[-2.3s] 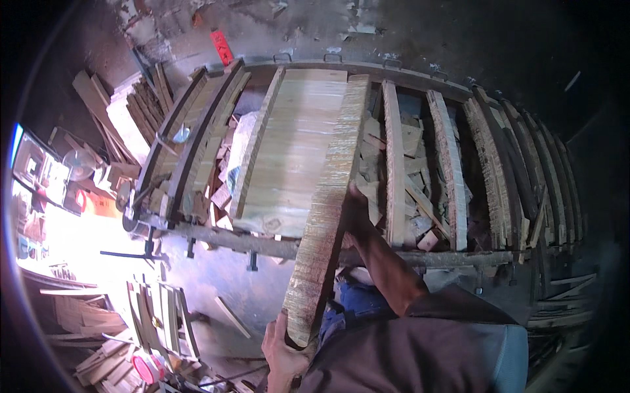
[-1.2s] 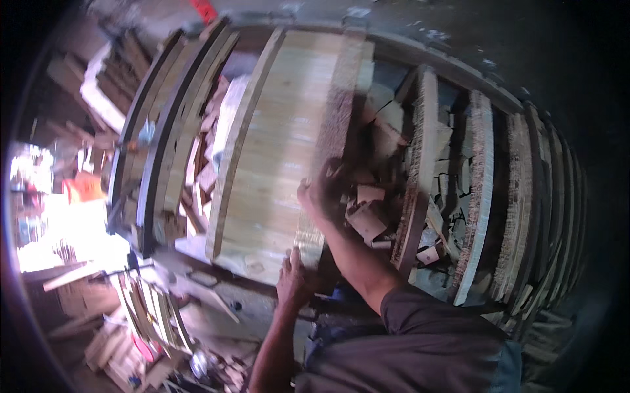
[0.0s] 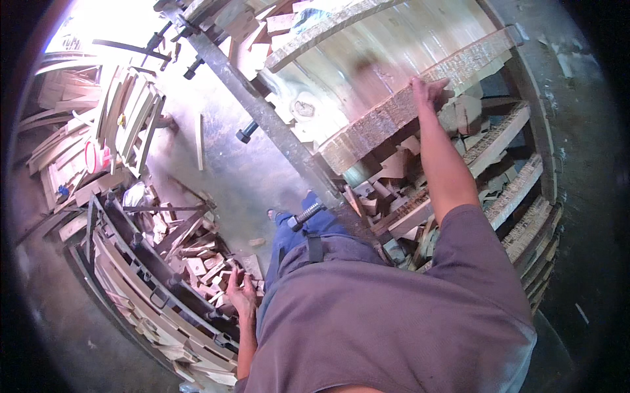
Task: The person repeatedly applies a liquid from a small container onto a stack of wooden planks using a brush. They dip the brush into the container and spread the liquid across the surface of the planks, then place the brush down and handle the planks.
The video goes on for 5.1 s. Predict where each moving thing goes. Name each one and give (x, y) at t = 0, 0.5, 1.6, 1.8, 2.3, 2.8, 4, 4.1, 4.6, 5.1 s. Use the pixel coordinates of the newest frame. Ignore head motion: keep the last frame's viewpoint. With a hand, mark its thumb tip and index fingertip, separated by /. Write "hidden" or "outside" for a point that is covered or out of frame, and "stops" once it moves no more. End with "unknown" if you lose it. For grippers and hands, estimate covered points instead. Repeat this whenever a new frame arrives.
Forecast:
rough wooden beam: (411, 99) (428, 79) (438, 81) stops
long dark metal bar: hidden hidden (128, 327) (128, 327) (128, 327) (135, 331) (107, 318) (102, 308) (137, 211) (292, 160)
left hand: (246, 278)/(238, 269) (246, 252)/(241, 243) (233, 298)/(227, 291) (203, 304)/(200, 300) (155, 336)/(158, 334) (144, 340)/(144, 338) (105, 335)/(102, 324) (89, 318)/(87, 305) (85, 153)/(97, 136) (299, 139)/(311, 145)
right hand: (413, 83)/(448, 83) (383, 136)/(414, 129) (359, 180)/(369, 164) (347, 180)/(356, 163) (219, 204)/(214, 194) (90, 242)/(81, 234) (144, 248)/(126, 239) (177, 259)/(157, 247) (282, 314)/(294, 308) (245, 324)/(257, 327)

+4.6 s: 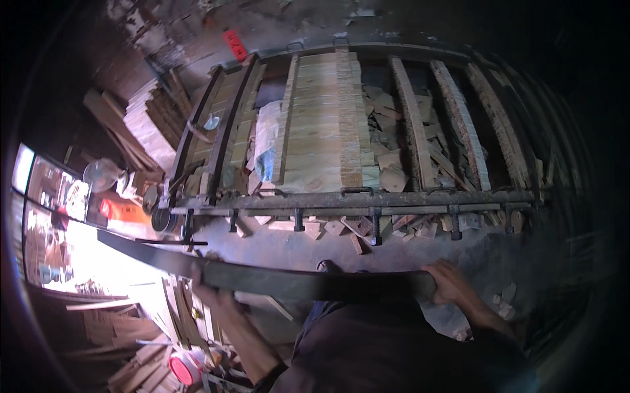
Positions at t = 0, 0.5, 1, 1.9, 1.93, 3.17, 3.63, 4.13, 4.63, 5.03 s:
long dark metal bar: (261, 280) (326, 184) (354, 151) (342, 91) (342, 92) (353, 117) (349, 123) (354, 172) (334, 215) (320, 235)
left hand: (194, 268)/(199, 256) (319, 171)/(327, 170) (357, 158)/(359, 161) (367, 135)/(348, 119) (367, 136)/(347, 120) (361, 148)/(343, 129) (340, 145)/(337, 135) (325, 166)/(329, 170) (338, 213)/(341, 215) (329, 224)/(333, 234)
right hand: (427, 291)/(425, 270) (418, 345)/(430, 339) (389, 328)/(402, 325) (346, 185)/(365, 179) (346, 182)/(365, 177) (344, 173)/(364, 159) (338, 210)/(356, 201) (339, 280)/(354, 270) (321, 335)/(332, 331) (294, 341)/(308, 337)

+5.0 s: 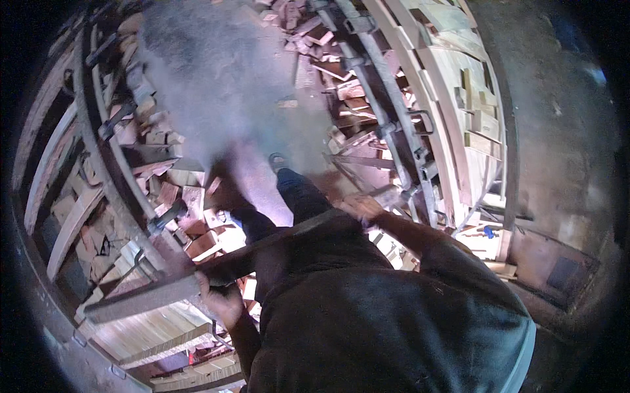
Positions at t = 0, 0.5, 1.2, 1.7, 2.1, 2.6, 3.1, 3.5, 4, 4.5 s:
long dark metal bar: (217, 270) (212, 257) (249, 224) (275, 241) (265, 249) (252, 256) (210, 247) (162, 260) (139, 279) (135, 276)
left hand: (199, 275)/(206, 260) (204, 264)/(208, 250) (279, 243)/(283, 234) (318, 259)/(320, 253) (292, 264)/(299, 261) (281, 272)/(284, 267) (211, 280)/(214, 277) (128, 258)/(118, 285) (119, 274)/(117, 298) (116, 278)/(114, 301)
right hand: (350, 212)/(337, 202) (382, 218)/(371, 208) (419, 250)/(420, 230) (426, 250)/(426, 240) (415, 251)/(410, 238) (402, 256)/(396, 243) (349, 244)/(337, 231) (297, 213)/(276, 199) (214, 238)/(191, 222) (299, 172)/(295, 162)

